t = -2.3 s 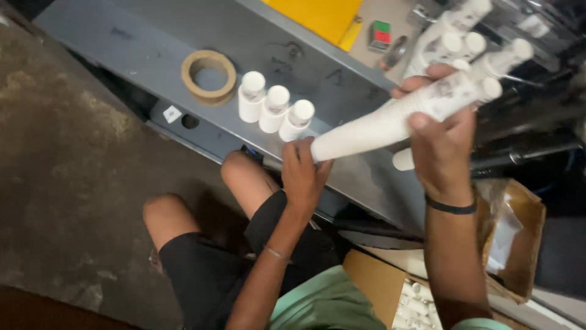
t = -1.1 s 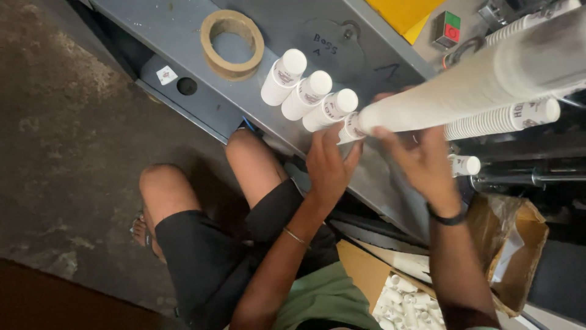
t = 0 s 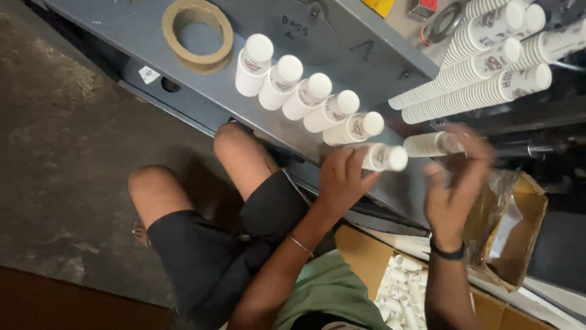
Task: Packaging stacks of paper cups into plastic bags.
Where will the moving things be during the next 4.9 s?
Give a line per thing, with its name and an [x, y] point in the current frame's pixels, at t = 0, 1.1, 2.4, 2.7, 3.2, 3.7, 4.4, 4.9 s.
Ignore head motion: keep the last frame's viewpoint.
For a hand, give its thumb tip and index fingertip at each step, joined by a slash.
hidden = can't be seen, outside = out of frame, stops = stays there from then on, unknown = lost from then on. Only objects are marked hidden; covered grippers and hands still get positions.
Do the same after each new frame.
stack of white paper cups: [476, 95] [519, 129] [510, 177] [491, 158] [528, 190] [524, 183] [545, 200] [459, 176]
short stack of paper cups: [377, 158] [364, 145] stops
short stack of paper cups: hidden hidden hidden hidden hidden hidden [415, 175] [400, 175]
left hand: [380, 173]/[366, 149] [415, 196]/[398, 174] [392, 177]/[381, 159] [391, 177]/[379, 159] [408, 190]/[388, 171] [402, 182]/[382, 164] [413, 191]/[399, 173] [404, 187]/[398, 168]
right hand: [410, 166]/[437, 138] [543, 130]/outside [427, 176]/[435, 151] [406, 175]/[411, 157] [453, 184]/[478, 160] [459, 184]/[479, 153] [476, 193]/[533, 174] [425, 189]/[452, 162]

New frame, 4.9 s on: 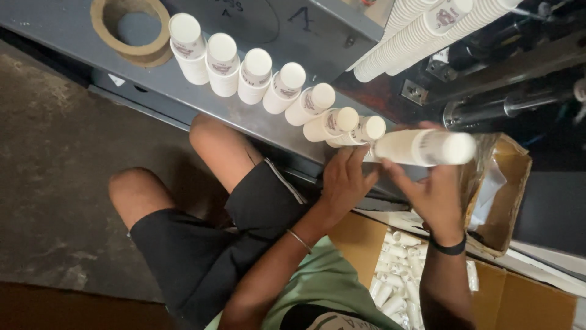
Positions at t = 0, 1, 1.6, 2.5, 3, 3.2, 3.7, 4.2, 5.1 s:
stack of white paper cups: [423, 148] [391, 92] stops
crumpled paper cup: hidden hidden [470, 47] [386, 233] hidden hidden hidden hidden hidden
bunch of clear plastic bags: [488, 192] [488, 192] [488, 192] [488, 192] [488, 192] [488, 192] [488, 192] [483, 187] [331, 228]
left hand: [375, 166]/[364, 146] [368, 180]/[355, 164] [369, 180]/[357, 161] [368, 193]/[358, 169] [351, 185]/[349, 184] [347, 182]/[345, 182] [332, 180]/[335, 177] [331, 177]/[338, 172] [335, 240]/[334, 232]
right hand: [387, 165]/[411, 134] [471, 46]/[457, 34] [471, 33]/[478, 27] [397, 235]/[389, 224] outside outside [503, 289]/[496, 279] [491, 193]/[517, 173] [332, 264]/[328, 194]

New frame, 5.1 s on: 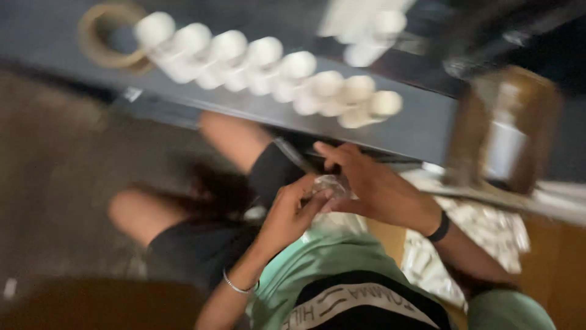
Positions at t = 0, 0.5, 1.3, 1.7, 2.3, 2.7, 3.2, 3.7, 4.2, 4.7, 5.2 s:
short stack of paper cups: [350, 95] [350, 95] [350, 95] [350, 95] [350, 95] [350, 95] [350, 95] [350, 95] [350, 95] [360, 97] [355, 171]
short stack of paper cups: [372, 109] [372, 109] [372, 109] [372, 109] [377, 192] [324, 211] hidden hidden hidden hidden hidden
bunch of clear plastic bags: [331, 191] [265, 218] [310, 225] [404, 170] [321, 252] [347, 197] [338, 191] [353, 171] [335, 204] [333, 224] [331, 246]
clear plastic bag: hidden hidden [258, 178] [358, 137] [380, 189] [324, 208] hidden hidden hidden hidden hidden
clear plastic bag: hidden hidden hidden hidden hidden hidden hidden [284, 145] [293, 162] [363, 97] [355, 170]
left hand: [328, 198]/[328, 191] [244, 227]/[245, 228] [274, 192]/[269, 191] [363, 166]/[367, 153] [346, 193]/[337, 180] [322, 192]/[323, 179] [333, 193]/[336, 186] [240, 188]/[241, 190] [311, 183]/[310, 190] [353, 137]/[356, 125] [325, 178]/[323, 164]
right hand: [327, 221]/[314, 156] [246, 249]/[240, 212] [302, 200]/[301, 206] [399, 148]/[386, 132] [324, 230]/[322, 220] [332, 192]/[329, 176] [336, 212]/[331, 165] [339, 179]/[342, 170] [335, 197]/[324, 188] [390, 99]/[376, 77] [332, 221]/[324, 219]

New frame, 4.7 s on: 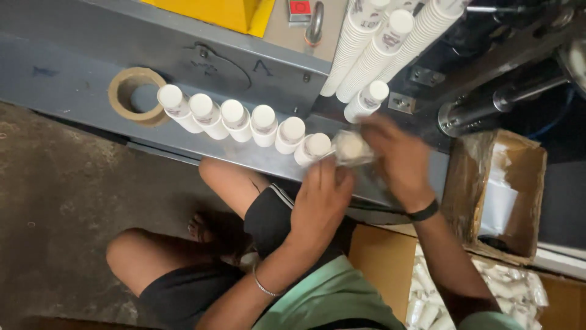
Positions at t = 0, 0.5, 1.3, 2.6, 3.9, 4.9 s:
short stack of paper cups: [313, 148] [313, 148] [313, 148] [313, 148] [314, 234] hidden
short stack of paper cups: [350, 149] [346, 219] [300, 237] hidden hidden hidden
bunch of clear plastic bags: [324, 271] [320, 296] [346, 222] [322, 225] [320, 244] [325, 201]
clear plastic bag: [352, 150] [346, 219] [300, 238] hidden hidden hidden
clear plastic bag: hidden hidden hidden [278, 222] [309, 241] hidden
left hand: [342, 187]/[344, 177] [317, 225]/[315, 211] [282, 234]/[289, 228] [274, 228]/[272, 231] [300, 237]/[303, 216] [209, 235]/[214, 234]
right hand: [378, 153]/[363, 133] [322, 271]/[313, 269] [328, 244]/[315, 200] [298, 252]/[296, 249] [297, 242]/[295, 229] [334, 226]/[328, 219]

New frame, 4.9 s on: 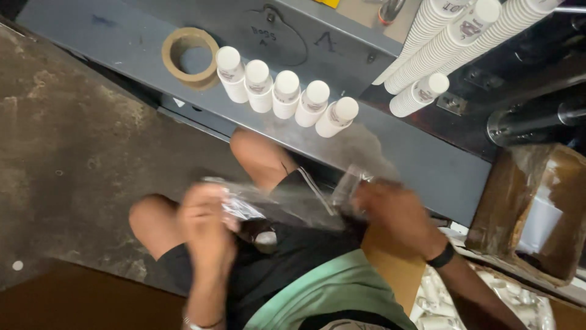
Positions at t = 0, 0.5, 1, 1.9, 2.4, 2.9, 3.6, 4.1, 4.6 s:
short stack of paper cups: [312, 103] [312, 103] [312, 103] [312, 103] [312, 103] [312, 103] [312, 103] [319, 126] [327, 206]
short stack of paper cups: [337, 117] [337, 117] [335, 116] [319, 230] hidden hidden hidden hidden hidden
bunch of clear plastic bags: [353, 188] [340, 242] [389, 147] [347, 213] [362, 222] hidden hidden hidden hidden
clear plastic bag: [275, 204] [310, 204] [322, 125] [308, 225] hidden hidden hidden hidden hidden
clear plastic bag: hidden hidden hidden hidden hidden [301, 201] [300, 206] [318, 129] [326, 202]
left hand: [236, 201]/[242, 202] [305, 214]/[303, 212] [330, 163]/[329, 151] [307, 221]/[304, 189] [333, 222]/[341, 221] [265, 209]/[270, 215] [303, 224]/[309, 226] [303, 160]/[313, 140] [313, 204]/[317, 184]
right hand: [358, 215]/[353, 207] [328, 234]/[330, 231] [369, 124]/[374, 117] [327, 183]/[323, 173] [348, 243]/[341, 189] [343, 192]/[354, 182] [312, 235]/[311, 232] [335, 131]/[332, 121] [309, 201]/[309, 193]

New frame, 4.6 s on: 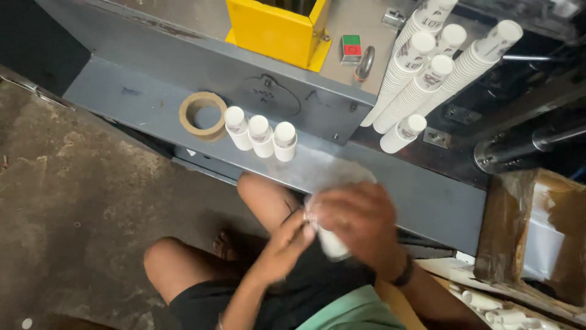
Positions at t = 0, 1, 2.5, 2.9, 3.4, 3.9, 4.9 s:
long stack of paper cups: hidden hidden [471, 110] [505, 36] [403, 116] [372, 123] [400, 138]
left hand: [318, 234]/[321, 216] [343, 218]/[339, 217] [341, 213]/[344, 202] [363, 207]/[352, 188] [330, 177]/[301, 159] [318, 160]/[290, 151] [338, 170]/[310, 157]
right hand: [313, 230]/[312, 223] outside [405, 140]/[432, 123] [438, 76]/[472, 51] [343, 150]/[357, 110] [301, 157]/[299, 137] [332, 169]/[339, 149]

